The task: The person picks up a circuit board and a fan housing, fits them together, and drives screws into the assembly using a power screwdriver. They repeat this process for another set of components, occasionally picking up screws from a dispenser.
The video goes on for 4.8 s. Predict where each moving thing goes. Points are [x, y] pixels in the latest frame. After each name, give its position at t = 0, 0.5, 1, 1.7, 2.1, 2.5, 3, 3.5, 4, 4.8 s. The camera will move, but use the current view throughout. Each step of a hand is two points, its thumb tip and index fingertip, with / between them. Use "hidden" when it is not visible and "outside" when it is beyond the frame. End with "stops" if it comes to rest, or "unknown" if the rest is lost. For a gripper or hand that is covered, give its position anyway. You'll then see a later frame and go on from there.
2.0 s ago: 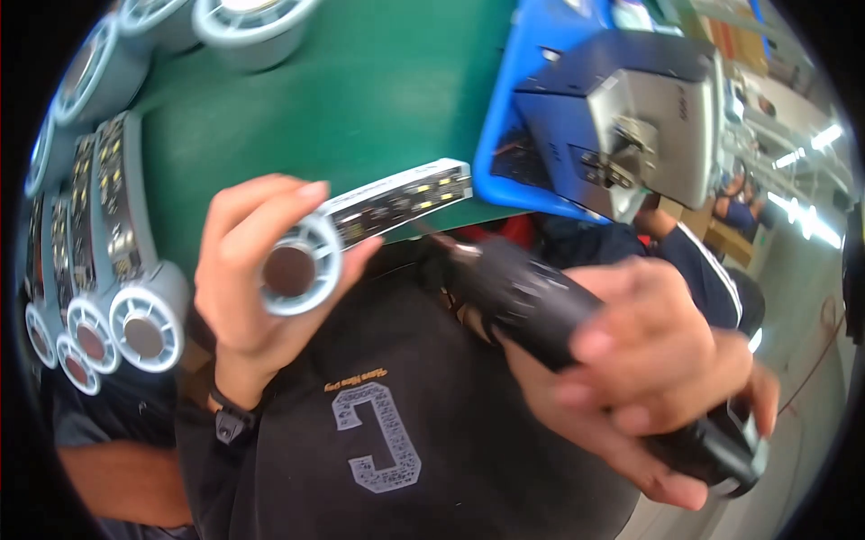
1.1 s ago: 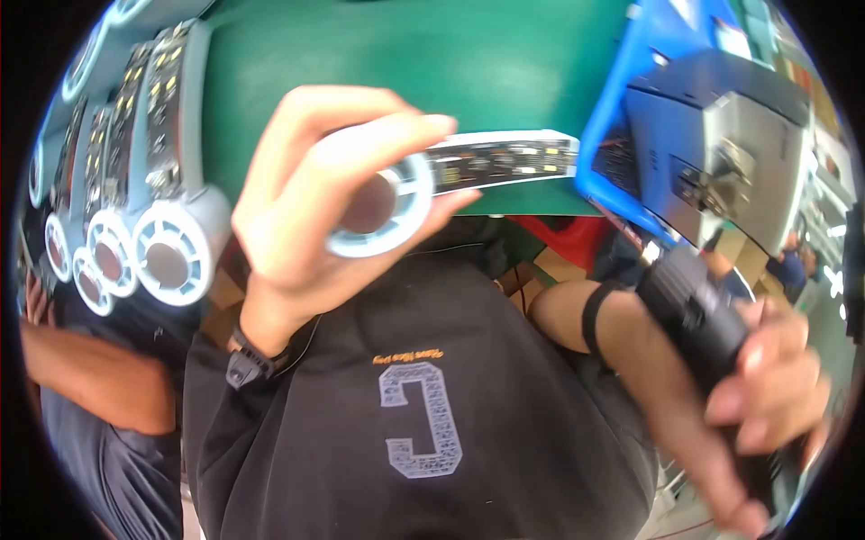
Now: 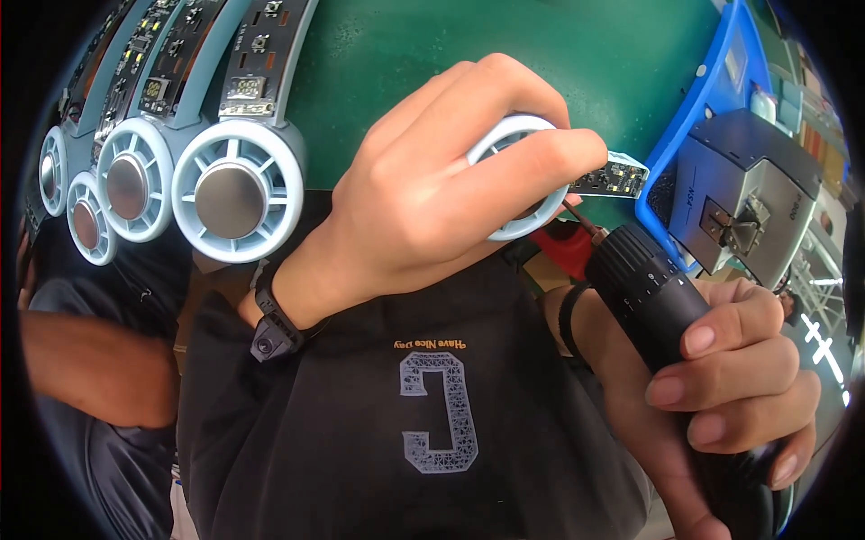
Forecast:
black power screwdriver: [676, 337] [727, 377] [732, 380] [721, 386] [789, 352] [803, 312] [720, 356] [718, 334] [721, 320] [702, 309]
light blue handheld fan housing with circuit board: [565, 178] [583, 151] [583, 35] stops
light blue handheld fan housing with circuit board: outside outside outside hidden [503, 168] [502, 178] [507, 192] [511, 195] [537, 196] [490, 204]
left hand: [539, 179]/[587, 142] [556, 157]/[597, 125] [636, 7]/outside unknown
right hand: outside/[760, 445] [709, 528]/[802, 440] [724, 449]/[782, 369] [714, 444]/[769, 384] [781, 446]/[826, 367] unknown

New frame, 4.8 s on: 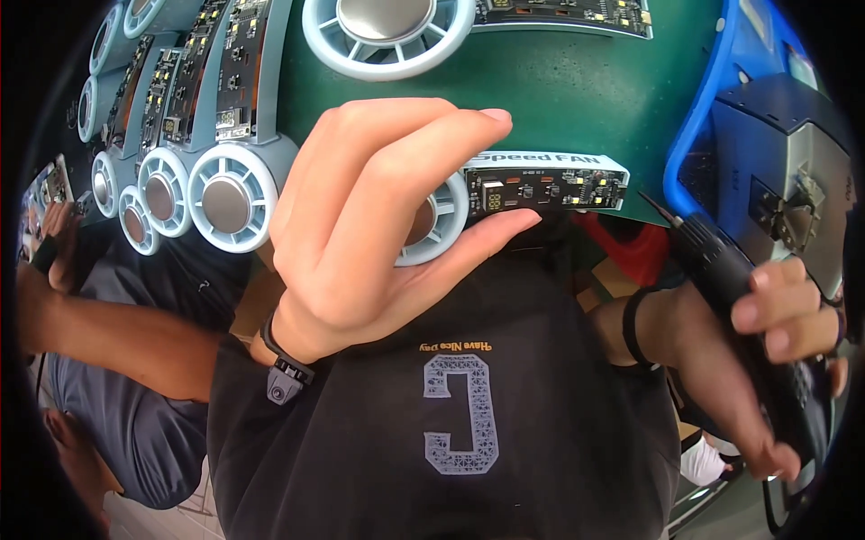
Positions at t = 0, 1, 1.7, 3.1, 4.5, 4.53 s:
black power screwdriver: [750, 317] [719, 321] [760, 272] [732, 382] [807, 405] [812, 400]
light blue handheld fan housing with circuit board: [480, 193] [516, 192] [510, 175] [525, 182] [488, 181] [498, 173]
left hand: [487, 211]/[509, 131] [529, 215]/[539, 155] [559, 196]/[533, 145] [530, 185]/[527, 161] [504, 174]/[514, 166] [503, 175]/[514, 167]
right hand: [761, 485]/[824, 365] [776, 373]/[796, 288] [754, 331]/[759, 297] [773, 467]/[780, 428] unknown

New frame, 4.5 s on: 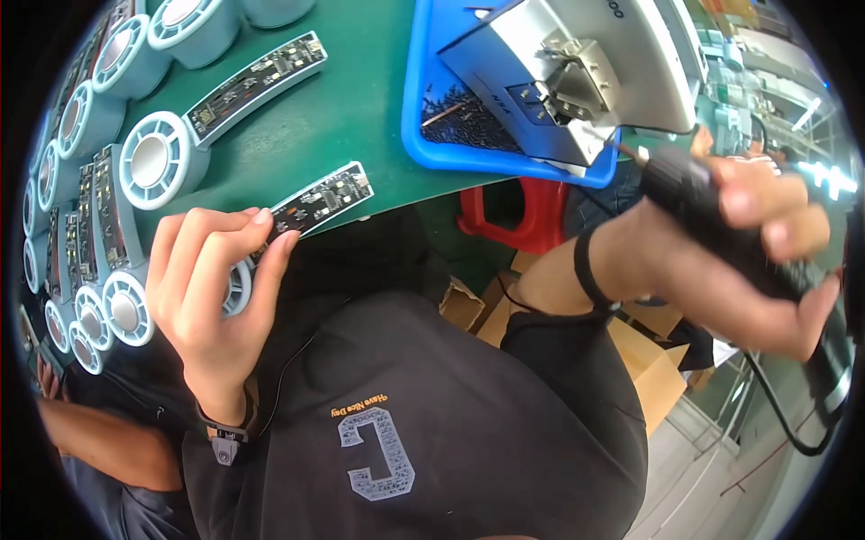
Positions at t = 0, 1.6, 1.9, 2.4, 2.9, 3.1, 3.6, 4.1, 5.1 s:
black power screwdriver: [743, 250] [483, 264] [537, 282] [513, 272] [515, 266] [491, 266] [454, 253] [744, 230] [782, 142]
light blue handheld fan housing with circuit board: [268, 234] [282, 231] [295, 225] [300, 224] [295, 224] [294, 223] [291, 219] [285, 233] [304, 224]
left hand: [280, 232]/[264, 225] [278, 243]/[254, 230] [286, 244]/[260, 228] [287, 244]/[263, 226] [283, 241]/[256, 224] [281, 243]/[256, 225] [279, 236]/[253, 219] [286, 234]/[270, 218] [338, 223]/[273, 182]
right hand: [801, 352]/[815, 274] [612, 444]/[632, 219] [698, 427]/[734, 217] [658, 461]/[667, 295] [710, 409]/[678, 208] [667, 423]/[626, 232] [558, 406]/[525, 261] [819, 280]/[824, 220] unknown

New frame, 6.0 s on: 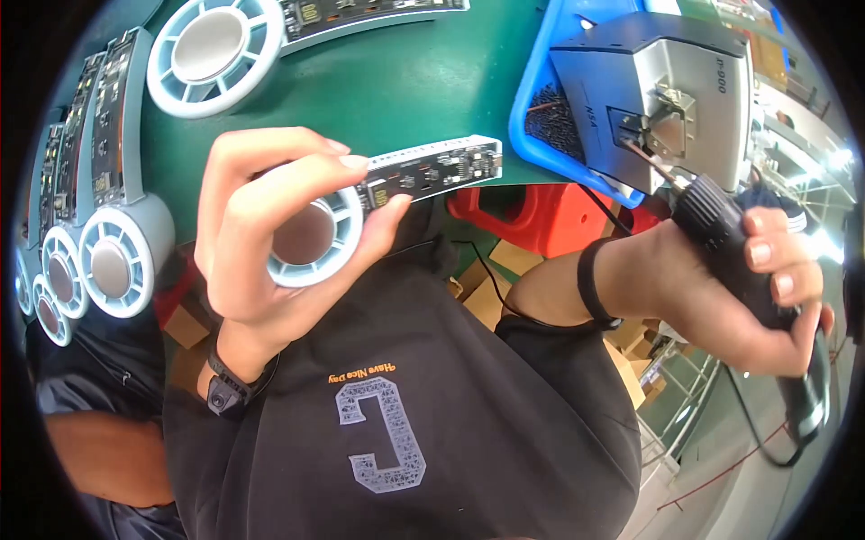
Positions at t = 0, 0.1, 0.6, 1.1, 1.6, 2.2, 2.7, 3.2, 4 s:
black power screwdriver: [757, 283] [757, 269] [733, 298] [584, 291] [534, 310] [681, 350] [712, 278] [682, 294] [692, 312]
left hand: [379, 201]/[348, 152] [375, 202]/[339, 159] [375, 198]/[337, 141] [375, 210]/[317, 149] [391, 207]/[348, 139] [389, 191]/[356, 137] [362, 186]/[315, 155] [367, 200]/[309, 163] [385, 357]/[380, 399]
right hand: [809, 328]/[799, 300] [810, 308]/[807, 277] [795, 339]/[804, 299] [756, 369]/[795, 280] [731, 445]/[812, 409] [721, 430]/[777, 385] [749, 362]/[773, 315] [734, 374]/[744, 337] [736, 356]/[734, 326]

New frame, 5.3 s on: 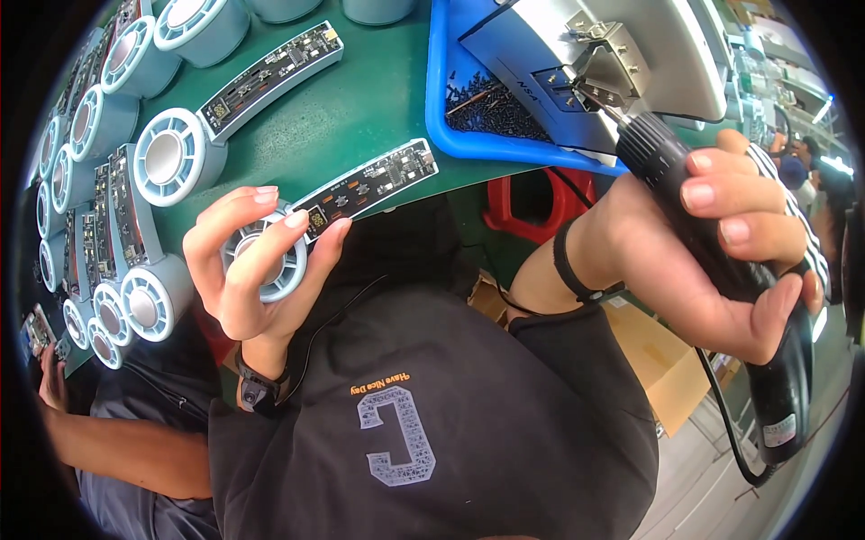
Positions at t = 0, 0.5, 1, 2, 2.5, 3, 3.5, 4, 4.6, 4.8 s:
black power screwdriver: [723, 250] [727, 251] [740, 227] [662, 299] [677, 310] [680, 313] [679, 311] [704, 298] [729, 187] [721, 154]
left hand: [336, 218]/[298, 214] [334, 218]/[297, 219] [339, 218]/[302, 218] [482, 147]/[504, 123] [533, 114]/[562, 91] [539, 119]/[573, 97] [527, 109]/[565, 81] [547, 113]/[566, 85] [548, 104]/[547, 87] [547, 103]/[542, 84]
right hand: [796, 302]/[747, 244] [785, 314]/[742, 257] [817, 280]/[770, 233] [709, 350]/[745, 308] [709, 358]/[742, 319] [709, 354]/[746, 319] [701, 347]/[745, 310] [748, 375]/[774, 340] [783, 263]/[771, 219] [782, 217]/[765, 185]

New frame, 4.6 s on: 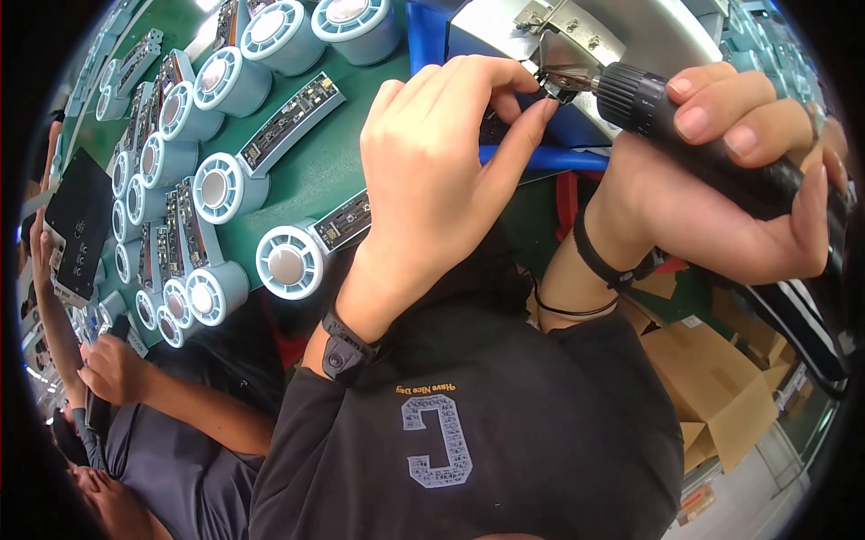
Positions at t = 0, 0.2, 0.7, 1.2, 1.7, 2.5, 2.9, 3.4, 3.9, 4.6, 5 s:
black power screwdriver: [737, 162] [733, 126] [732, 127] [739, 137] [747, 146] [734, 127] [747, 220] [740, 214] [724, 263] [738, 58] [638, 297]
left hand: [534, 111]/[520, 93] [533, 110]/[514, 92] [539, 107]/[522, 78] [543, 94]/[532, 66] [538, 99]/[535, 69] [549, 111]/[534, 59] [560, 102]/[543, 64] [545, 128]/[534, 81] [496, 121]/[504, 101] [355, 252]/[307, 220] [371, 244]/[311, 204]
right hand: [823, 260]/[797, 196] [822, 196]/[792, 154] [814, 164]/[753, 130] [819, 190]/[766, 155] [827, 183]/[772, 146] unknown

